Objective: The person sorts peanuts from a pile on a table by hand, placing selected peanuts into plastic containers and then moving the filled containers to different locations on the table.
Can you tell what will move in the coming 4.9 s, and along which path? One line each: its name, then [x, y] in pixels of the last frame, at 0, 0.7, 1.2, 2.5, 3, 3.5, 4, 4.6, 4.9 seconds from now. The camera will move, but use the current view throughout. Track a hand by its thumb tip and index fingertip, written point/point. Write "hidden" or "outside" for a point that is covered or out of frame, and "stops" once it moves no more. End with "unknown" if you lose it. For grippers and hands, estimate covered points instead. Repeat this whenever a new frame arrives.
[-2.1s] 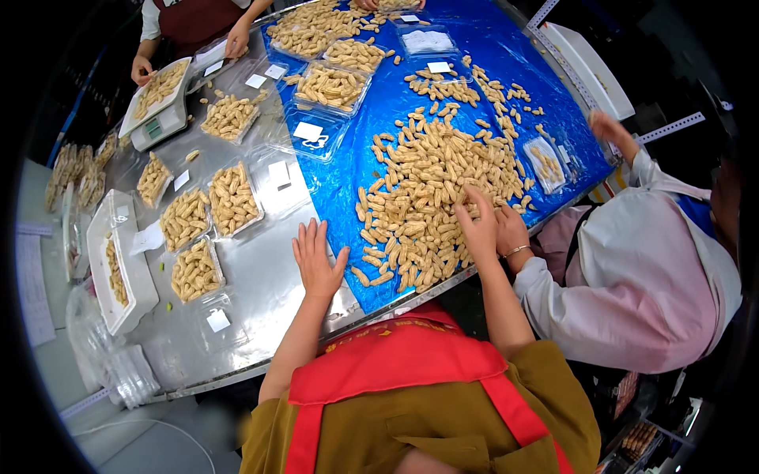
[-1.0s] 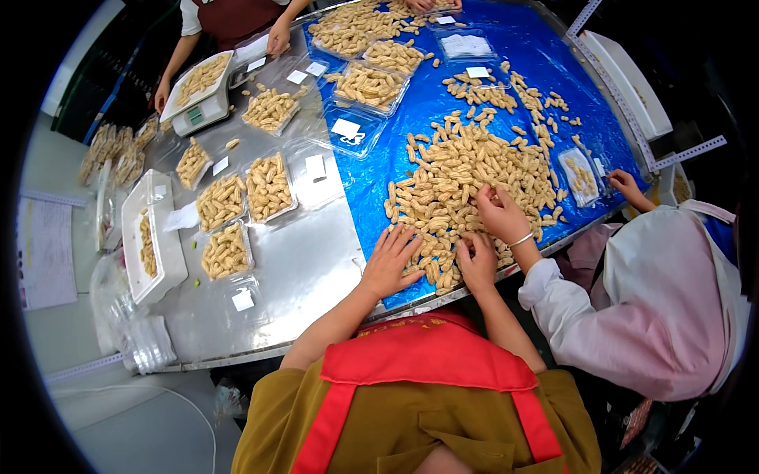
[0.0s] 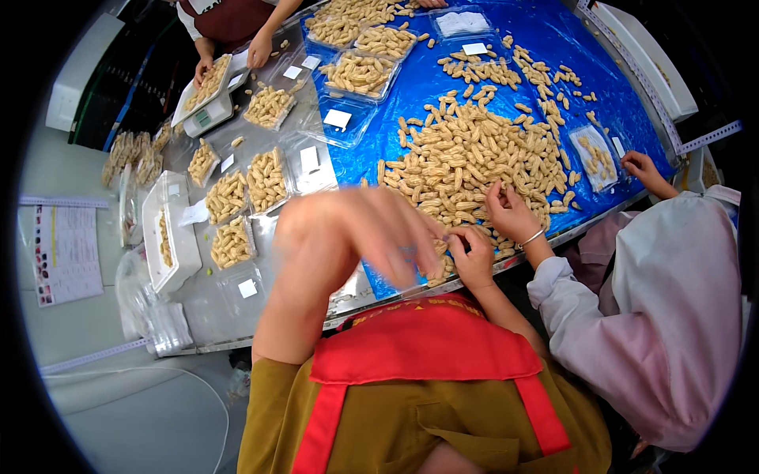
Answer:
right hand: [457, 236]/[456, 232] [457, 227]/[457, 222] [442, 199]/[441, 193] [434, 225]/[440, 199] [432, 229]/[433, 220] [429, 282]/[431, 267] [452, 228]/[455, 217] [437, 249]/[439, 246] [438, 209]/[437, 191]

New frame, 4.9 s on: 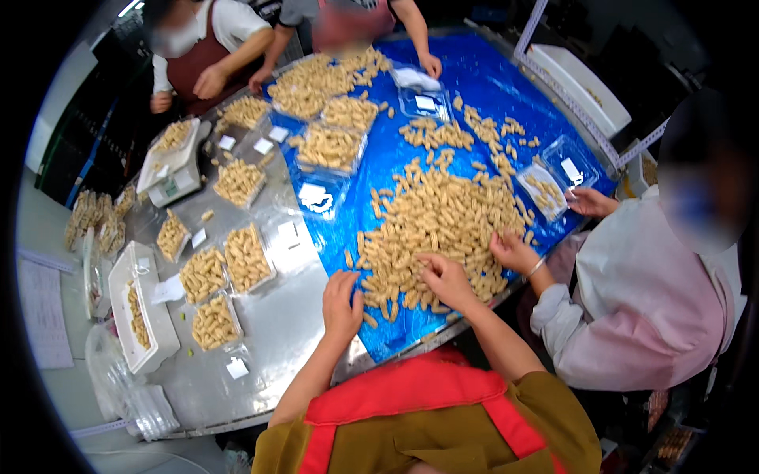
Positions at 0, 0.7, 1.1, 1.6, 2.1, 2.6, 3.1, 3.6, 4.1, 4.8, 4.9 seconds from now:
handful of peanuts: hidden hidden hidden hidden hidden hidden hidden hidden hidden [352, 282] [332, 308]
left hand: [360, 294]/[357, 278] [366, 293]/[359, 265] [368, 291]/[361, 264] [367, 290]/[355, 264] [366, 290]/[354, 264] [383, 290]/[379, 272] [356, 283]/[358, 267] [343, 296]/[352, 293] [349, 302]/[356, 292] [351, 290]/[353, 280] [330, 290]/[343, 283]
right hand: [421, 272]/[417, 256] [354, 226]/[347, 220] [399, 245]/[396, 244] [414, 230]/[412, 222] [402, 239]/[394, 228] [406, 257]/[408, 255] [383, 264]/[383, 259] [438, 234]/[428, 238] [393, 312]/[385, 301] [398, 312]/[392, 308] [411, 300]/[405, 301]

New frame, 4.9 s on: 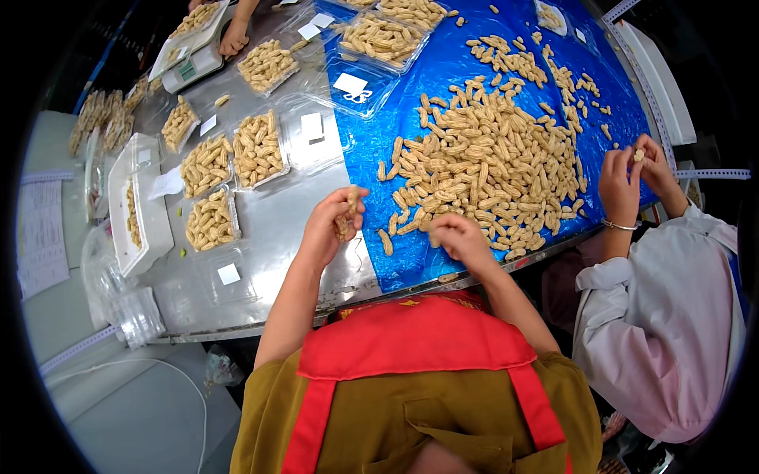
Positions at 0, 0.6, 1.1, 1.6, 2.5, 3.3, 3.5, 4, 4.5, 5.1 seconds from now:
handful of peanuts: [346, 222] [405, 261] [399, 259] [395, 261] [394, 245] [397, 239] [402, 248] [396, 244] [393, 249] [389, 243]
left hand: [348, 200]/[365, 194] [401, 227]/[424, 238] [401, 229]/[421, 238] [403, 237]/[414, 239] [387, 215]/[410, 222] [414, 243]/[417, 239] [421, 259]/[424, 251] [393, 213]/[419, 231] [398, 226]/[412, 226] [395, 226]/[402, 224]
right hand: [439, 231]/[431, 230] [415, 249]/[412, 247] [461, 187]/[459, 180] [452, 178]/[454, 172] [448, 169]/[443, 158] [443, 151]/[444, 143] [430, 148]/[428, 136] [439, 183]/[431, 167] [471, 118]/[473, 108] [442, 104]/[437, 93]

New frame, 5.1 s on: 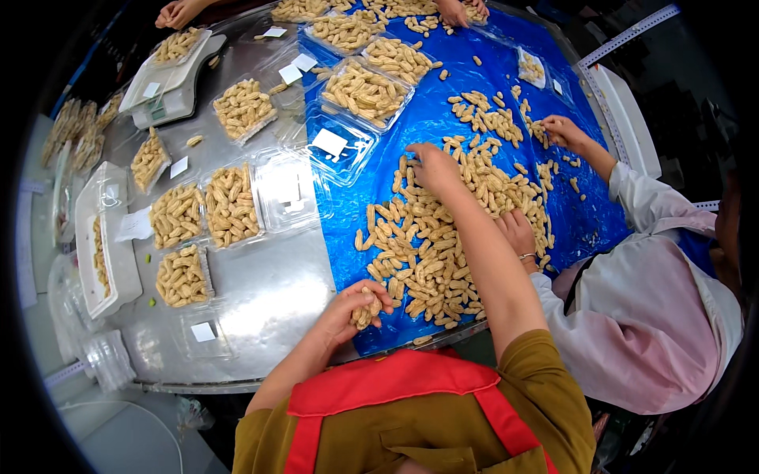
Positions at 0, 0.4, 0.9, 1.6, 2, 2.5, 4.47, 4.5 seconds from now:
handful of peanuts: [366, 312] [364, 309] [361, 308] [351, 304] [358, 299] [365, 307] [353, 304] [352, 303]
left hand: [372, 295]/[378, 292] [366, 287]/[373, 290] [357, 287]/[366, 290] [345, 264]/[365, 264] [350, 275]/[363, 273] [361, 288]/[369, 283] [346, 281]/[358, 278] [345, 281]/[357, 278]
right hand: [418, 165]/[413, 153] [411, 154]/[418, 164] [551, 146]/[539, 154] [349, 286]/[343, 281] [433, 271]/[432, 267] [485, 241]/[486, 236] [414, 249]/[425, 258] [413, 250]/[424, 257]

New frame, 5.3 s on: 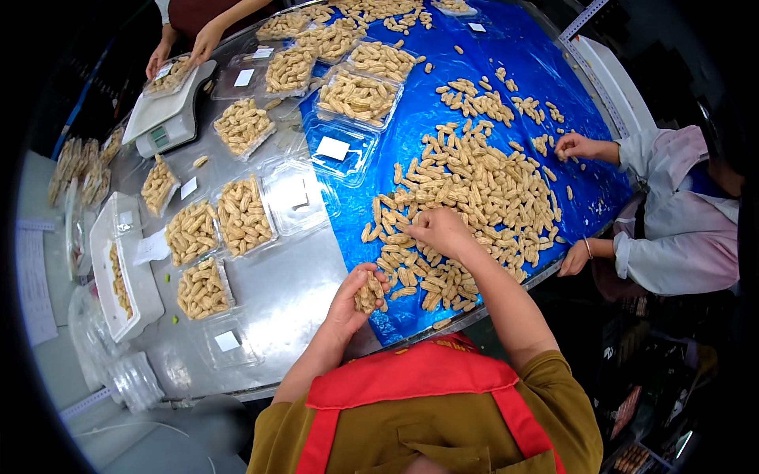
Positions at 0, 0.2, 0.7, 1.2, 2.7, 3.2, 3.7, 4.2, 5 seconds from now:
handful of peanuts: [369, 294] [368, 294] [366, 293] [364, 292] [361, 232] [370, 234] [432, 203] [581, 104] hidden
a few peanuts: [434, 226] [437, 226] [444, 225] [438, 241] hidden hidden hidden hidden hidden
left hand: [361, 273]/[370, 268] [359, 273]/[368, 267] [359, 272]/[369, 268] [356, 271]/[367, 267] [378, 222]/[376, 213] [387, 229]/[386, 216] [369, 209]/[361, 181] [347, 230]/[339, 213] [358, 225]/[349, 206]
right hand: [407, 227]/[425, 235] [401, 229]/[411, 224] [435, 207]/[436, 220] [425, 224]/[422, 232] [382, 212]/[365, 212] [390, 212]/[372, 211] [455, 192]/[441, 175] [605, 115]/[593, 96] [532, 207]/[524, 207]

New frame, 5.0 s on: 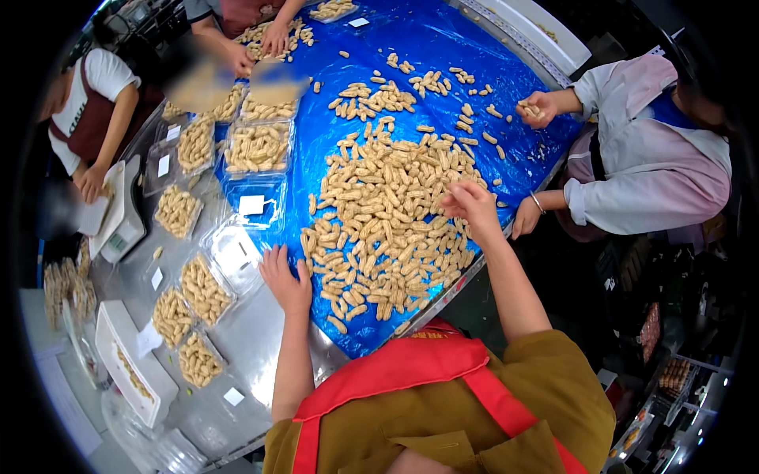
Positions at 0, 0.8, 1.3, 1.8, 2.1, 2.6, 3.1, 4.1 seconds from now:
handful of peanuts: hidden hidden [381, 311] [377, 310] [357, 329] [347, 328] [348, 348] [345, 344]
left hand: [299, 264]/[285, 250] [361, 303]/[363, 303] [378, 294]/[393, 296] [365, 291]/[385, 297] [354, 312]/[365, 309] [338, 311]/[353, 310] [348, 331]/[353, 321] [326, 319]/[348, 327]
right hand: [452, 187]/[445, 190] [456, 223]/[462, 220] [427, 256]/[428, 243] [400, 253]/[398, 243] [382, 230]/[380, 224] [385, 280]/[379, 273] [382, 265]/[383, 260] [350, 258]/[353, 252]

